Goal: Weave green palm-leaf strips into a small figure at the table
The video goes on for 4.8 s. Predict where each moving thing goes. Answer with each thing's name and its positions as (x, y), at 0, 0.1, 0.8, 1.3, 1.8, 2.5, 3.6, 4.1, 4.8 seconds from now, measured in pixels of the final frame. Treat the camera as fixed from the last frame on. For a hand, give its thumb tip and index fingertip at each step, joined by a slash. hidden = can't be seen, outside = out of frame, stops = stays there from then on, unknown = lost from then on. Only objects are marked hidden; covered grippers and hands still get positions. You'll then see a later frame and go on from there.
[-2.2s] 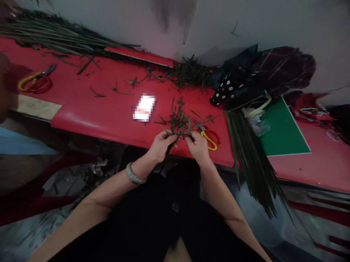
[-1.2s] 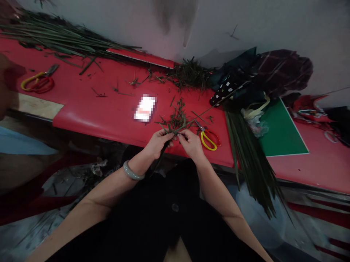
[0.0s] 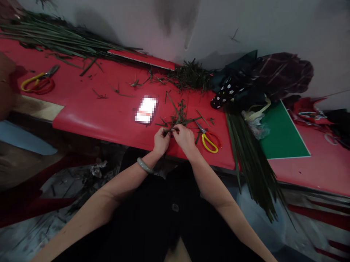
right hand: (174, 130)/(173, 129) (174, 131)/(173, 130) (175, 130)/(174, 132) (175, 133)/(175, 134) (178, 137)/(179, 138) (177, 138)/(177, 139) (177, 134)/(177, 135) (177, 134)/(176, 135) (177, 133)/(178, 133)

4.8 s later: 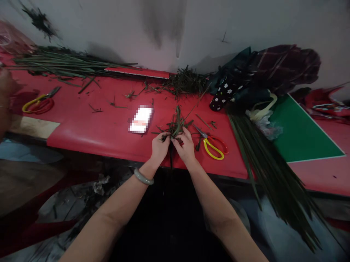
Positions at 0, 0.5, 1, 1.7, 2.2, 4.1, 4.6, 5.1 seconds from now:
woven green palm-leaf figure: (172, 135) (172, 137) (173, 136) (172, 139) (179, 141) (175, 139) (175, 137) (169, 138)
left hand: (169, 137)/(171, 135) (170, 137)/(172, 135) (170, 137)/(172, 134) (170, 137)/(172, 135) (179, 144)/(180, 139) (175, 140)/(179, 141) (175, 139)/(178, 140) (172, 138)/(171, 137)
right hand: (173, 141)/(174, 140) (174, 142)/(177, 147) (176, 143)/(177, 143) (193, 151)/(194, 148) (189, 143)/(193, 141) unknown

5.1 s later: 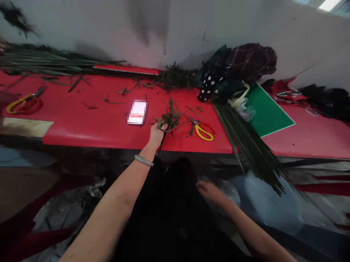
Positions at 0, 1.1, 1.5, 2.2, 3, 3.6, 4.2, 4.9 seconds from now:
left hand: (169, 124)/(168, 124) (171, 124)/(171, 123) (169, 125)/(170, 125) (167, 129)/(166, 129) (172, 129)/(174, 132) (170, 129)/(172, 130) (165, 128)/(167, 131) (165, 128)/(167, 130)

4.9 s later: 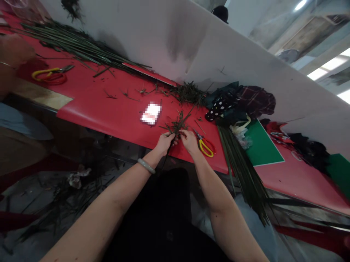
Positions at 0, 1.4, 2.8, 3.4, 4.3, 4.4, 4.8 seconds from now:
right hand: (183, 135)/(179, 131) (193, 105)/(193, 103) (178, 131)/(176, 128) (182, 130)/(180, 128) (177, 131)/(179, 137) (177, 131)/(179, 136) (177, 136)/(177, 135)

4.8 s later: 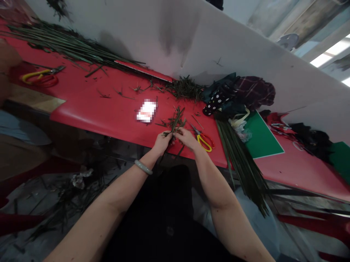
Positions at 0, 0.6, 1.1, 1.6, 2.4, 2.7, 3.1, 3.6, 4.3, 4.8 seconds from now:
left hand: (173, 133)/(174, 135) (175, 133)/(176, 140) (177, 135)/(176, 140) (177, 140)/(176, 136) (169, 129)/(170, 132) (167, 128)/(168, 132) (168, 129)/(168, 132) (168, 129)/(168, 132) (169, 130)/(168, 133) (170, 130)/(167, 133)
right hand: (173, 133)/(173, 132) (175, 125)/(169, 125) (173, 126)/(167, 126) (170, 130)/(164, 125) (198, 107)/(174, 110) (176, 133)/(175, 134) (171, 130)/(172, 128) (181, 128)/(184, 127) (187, 128)/(190, 127) (190, 130)/(188, 130)

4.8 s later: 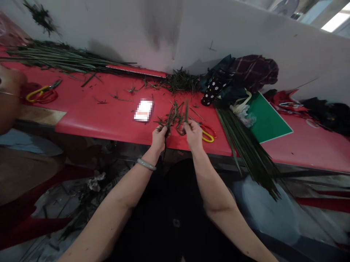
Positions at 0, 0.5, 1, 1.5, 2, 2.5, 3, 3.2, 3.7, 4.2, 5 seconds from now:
left hand: (168, 126)/(166, 129) (171, 129)/(171, 130) (172, 130)/(171, 129) (170, 128)/(168, 128) (169, 128)/(167, 127) (173, 132)/(173, 130) (173, 134)/(175, 133) (173, 134)/(175, 133) (174, 133)/(174, 131) (171, 130)/(170, 128) (171, 128)/(173, 132)
right hand: (186, 123)/(184, 123) (171, 128)/(172, 128) (176, 126)/(177, 127) (178, 137)/(178, 140) (174, 142)/(175, 146) (175, 131)/(176, 129) (173, 129)/(175, 129) (175, 130)/(175, 130) (184, 118)/(183, 120) (196, 114)/(193, 116) (197, 117)/(197, 113)

